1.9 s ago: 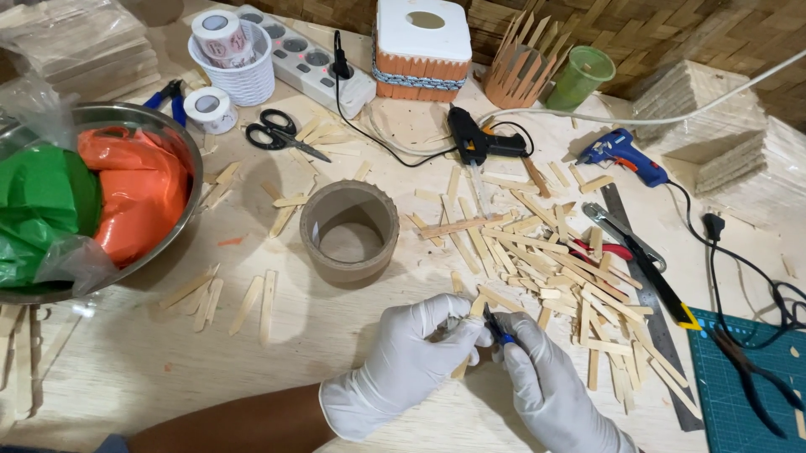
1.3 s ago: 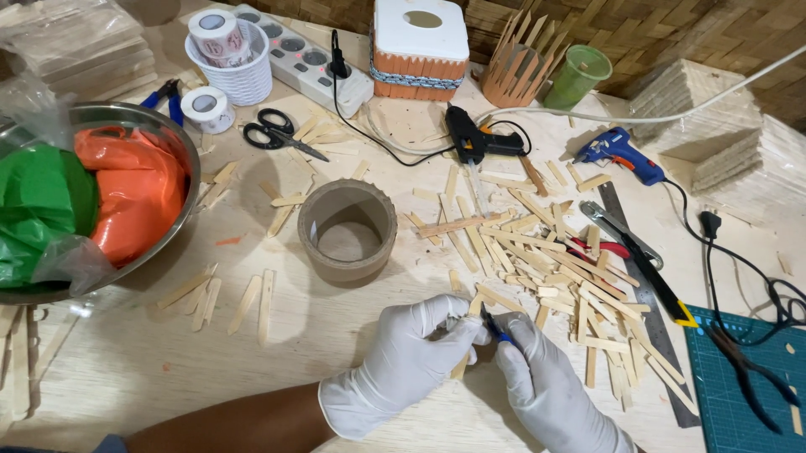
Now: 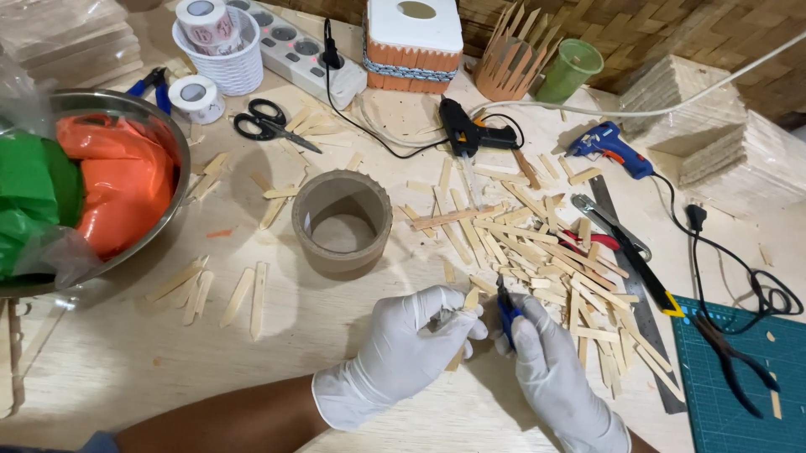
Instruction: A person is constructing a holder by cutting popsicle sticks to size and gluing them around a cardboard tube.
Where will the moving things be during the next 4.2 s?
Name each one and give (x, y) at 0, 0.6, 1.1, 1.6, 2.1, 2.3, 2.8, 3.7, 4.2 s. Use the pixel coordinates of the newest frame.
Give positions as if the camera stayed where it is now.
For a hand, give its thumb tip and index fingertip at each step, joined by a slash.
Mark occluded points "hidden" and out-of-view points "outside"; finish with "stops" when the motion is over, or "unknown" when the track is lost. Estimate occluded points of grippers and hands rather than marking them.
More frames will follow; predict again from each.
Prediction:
pointed popsicle stick: (465, 321) (464, 316) (465, 318) (464, 318) (460, 326) (469, 346) (473, 356) (485, 371) (483, 369)
blue-handled flush cutters: (506, 311) (492, 320) (493, 321) (491, 320) (496, 322) (538, 308) (554, 313) (551, 363) (541, 359)
left hand: (473, 315)/(474, 314) (470, 316)/(469, 310) (471, 317)/(471, 311) (473, 316)/(474, 315) (462, 306)/(472, 312) (476, 328)/(477, 342) (482, 340)/(485, 352) (490, 359)/(500, 364) (490, 356)/(492, 366)
right hand: (519, 322)/(496, 321) (503, 332)/(491, 306) (504, 333)/(493, 304) (503, 331)/(485, 309) (511, 328)/(496, 310) (506, 327)/(496, 305) (525, 316)/(516, 318) (514, 349)/(517, 349) (509, 352)/(508, 350)

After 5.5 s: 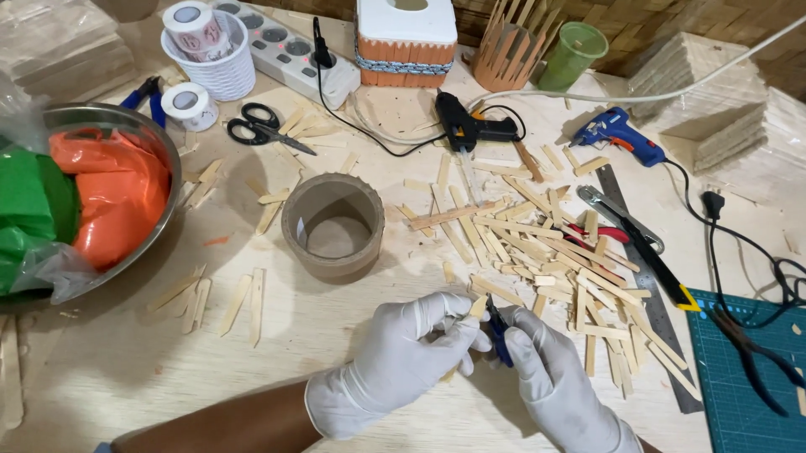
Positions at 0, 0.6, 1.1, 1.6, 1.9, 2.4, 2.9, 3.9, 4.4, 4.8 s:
blue-handled flush cutters: (499, 333) (495, 330) (495, 329) (497, 326) (495, 321) (507, 310) (496, 321) (501, 330) (510, 339) (559, 291)
left hand: (470, 329)/(479, 317) (454, 330)/(478, 318) (462, 329)/(474, 322) (475, 327)/(476, 338) (474, 326)/(475, 322) (465, 319)/(475, 312) (461, 324)/(472, 309) (471, 331)/(479, 322) (473, 338)/(481, 338) (456, 336)/(478, 332)
right hand: (513, 333)/(495, 345) (513, 336)/(495, 317) (511, 338)/(502, 313) (509, 336)/(500, 327) (504, 331)/(497, 326) (505, 320)/(487, 296) (505, 332)/(491, 322) (507, 341)/(497, 323) (508, 344)/(504, 325) (565, 305)/(542, 325)

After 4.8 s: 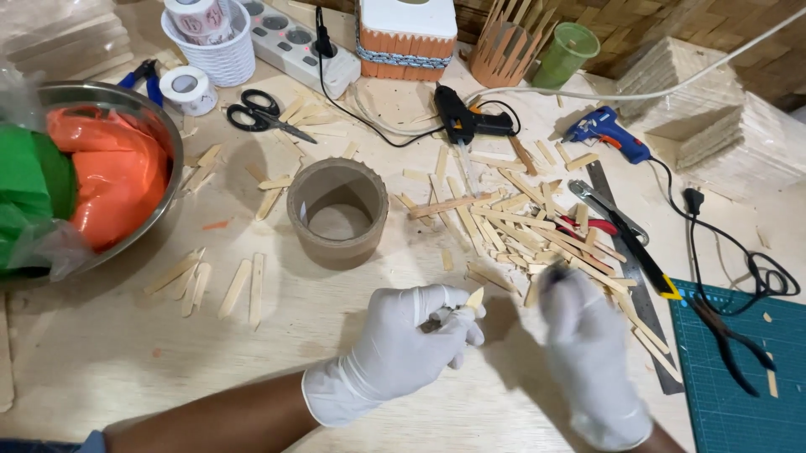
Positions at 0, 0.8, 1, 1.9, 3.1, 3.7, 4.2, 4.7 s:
pointed popsicle stick: (474, 301) (473, 302) (472, 310) (483, 295) (387, 373) (425, 365) (436, 338) (439, 323)
blue-handled flush cutters: (554, 279) (513, 301) (508, 309) (521, 298) (514, 324) (523, 331) stops
left hand: (458, 320)/(479, 317) (465, 290)/(467, 275) (461, 274)/(474, 270) (485, 301)/(476, 283) (360, 380)/(359, 357) (414, 364)/(421, 349) (427, 325)/(430, 316) (423, 321)/(425, 306)
right hand: (559, 294)/(538, 312) (476, 324)/(487, 307) (479, 333)/(484, 319) (480, 330)/(493, 298) (503, 333)/(528, 313) (573, 268)/(570, 263) (499, 147)/(502, 111) (497, 125)/(461, 87)

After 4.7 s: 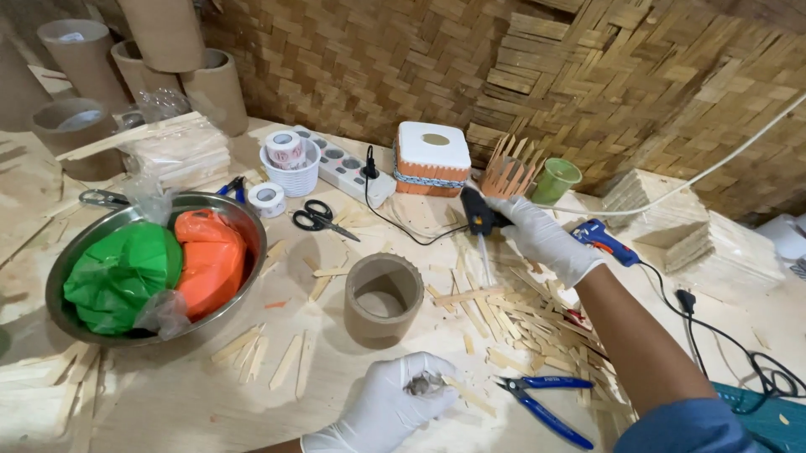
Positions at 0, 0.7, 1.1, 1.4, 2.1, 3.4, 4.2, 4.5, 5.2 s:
pointed popsicle stick: (469, 395) (462, 374) (455, 371) (453, 374) (452, 376) (454, 382) stops
black hot glue gun: (482, 214) (561, 321) (532, 374) (521, 378) (519, 379) (521, 381) (517, 386) (516, 352) (468, 225)
left hand: (454, 392)/(455, 379) (444, 387)/(447, 364) (442, 385)/(441, 364) (443, 388)/(444, 363) (443, 391)/(442, 367) stops
right hand: (507, 231)/(478, 202) (567, 337)/(543, 318) (546, 394)/(541, 383) (531, 393)/(517, 370) (530, 393)/(512, 371) (527, 392)/(510, 376) (526, 400)/(512, 375) (532, 372)/(514, 347) (482, 243)/(477, 212)

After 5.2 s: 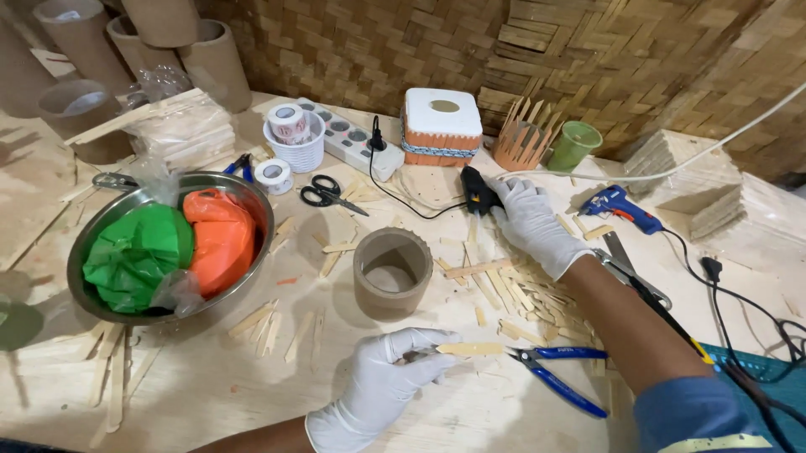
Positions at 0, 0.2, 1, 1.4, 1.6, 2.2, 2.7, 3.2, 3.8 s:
pointed popsicle stick: (470, 349) (469, 348) (531, 323) (565, 310) (547, 320) (496, 357) (482, 350) (482, 351) (477, 358)
cardboard tube with glued sticks: (392, 273) (392, 273) (392, 273) (401, 265) (466, 295) (473, 312) (475, 318) stops
left hand: (453, 359)/(453, 340) (451, 361)/(452, 339) (446, 326)/(446, 282) (430, 297)/(415, 268) (474, 322)/(475, 300) (483, 363)/(479, 328) (479, 366)/(476, 342) (480, 371)/(478, 340) (474, 360)/(480, 342)
right hand: (494, 210)/(489, 178) (502, 220)/(508, 183) (617, 361)/(650, 371) (585, 325)/(600, 318) (574, 349)/(583, 333) (535, 362)/(540, 352) (524, 357)/(527, 361) (525, 359)/(528, 361) (521, 368)/(528, 363)

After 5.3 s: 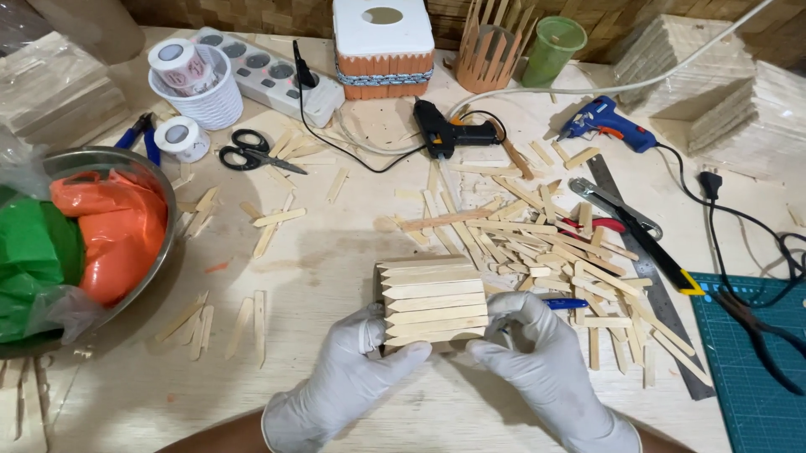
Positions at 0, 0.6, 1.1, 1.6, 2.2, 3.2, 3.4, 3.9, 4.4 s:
pointed popsicle stick: (435, 336) (437, 345) (437, 345) (437, 344) (436, 345) (432, 342) (442, 356) (448, 365) (437, 355)
cardboard tube with glued sticks: (431, 303) (434, 309) (434, 311) (436, 314) (435, 315) (429, 309) (436, 321) (437, 329) (427, 309)
left hand: (427, 345)/(430, 322) (432, 350)/(435, 334) (420, 341)/(431, 328) (427, 353)/(436, 329) (422, 343)/(434, 326) (409, 341)/(418, 336) (418, 357)/(417, 354) (428, 368)/(408, 374) (415, 355)/(404, 354)
right hand: (467, 353)/(488, 311) (470, 350)/(482, 333) (475, 346)/(489, 326) (479, 338)/(486, 331) (475, 348)/(490, 333) (462, 363)/(470, 323) (461, 364)/(463, 323) (455, 365)/(460, 317) (469, 352)/(481, 326)

